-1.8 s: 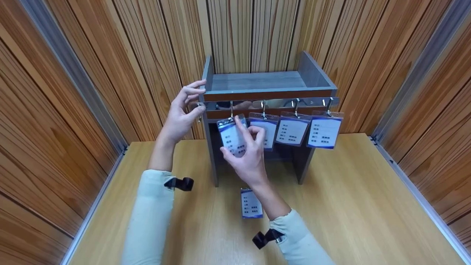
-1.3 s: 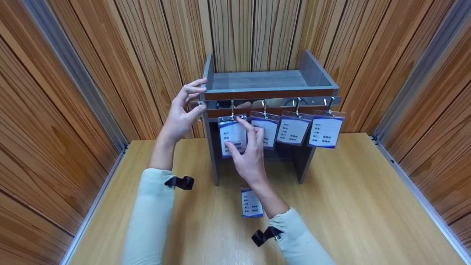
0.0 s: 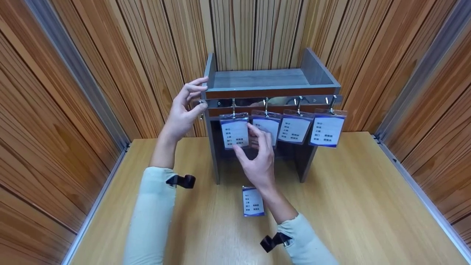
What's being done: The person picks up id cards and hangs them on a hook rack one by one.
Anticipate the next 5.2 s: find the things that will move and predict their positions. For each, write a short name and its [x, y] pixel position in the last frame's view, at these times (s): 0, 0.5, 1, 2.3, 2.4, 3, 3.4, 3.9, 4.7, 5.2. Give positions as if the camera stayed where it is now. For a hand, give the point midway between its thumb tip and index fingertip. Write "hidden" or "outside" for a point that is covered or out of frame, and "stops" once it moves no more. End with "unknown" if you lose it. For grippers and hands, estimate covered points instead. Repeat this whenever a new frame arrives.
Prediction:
right hand: [244, 136] [247, 144] [251, 151] [257, 171] [256, 173] [252, 180] [250, 186] [249, 190] [252, 193] [253, 196]

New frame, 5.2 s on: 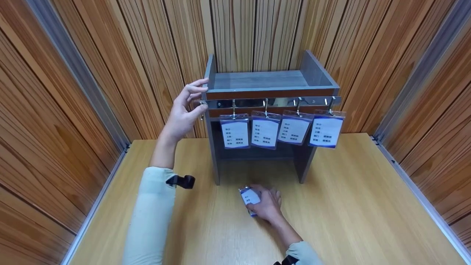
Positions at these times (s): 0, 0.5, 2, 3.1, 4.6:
white and blue ID card: [252, 200] [251, 200] [249, 198] [253, 194] [234, 178]
right hand: [253, 197] [252, 197] [251, 197] [253, 192] [235, 176]

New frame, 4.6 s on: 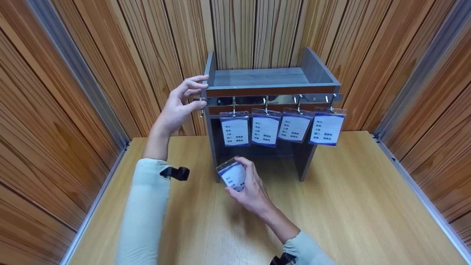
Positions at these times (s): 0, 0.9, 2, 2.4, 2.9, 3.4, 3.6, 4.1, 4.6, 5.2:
white and blue ID card: [234, 176] [223, 159] [210, 140] [206, 135] [204, 132] stops
right hand: [235, 174] [222, 156] [209, 136] [205, 132] [204, 129] [203, 129] [203, 129] [208, 129] [211, 136] [216, 147]

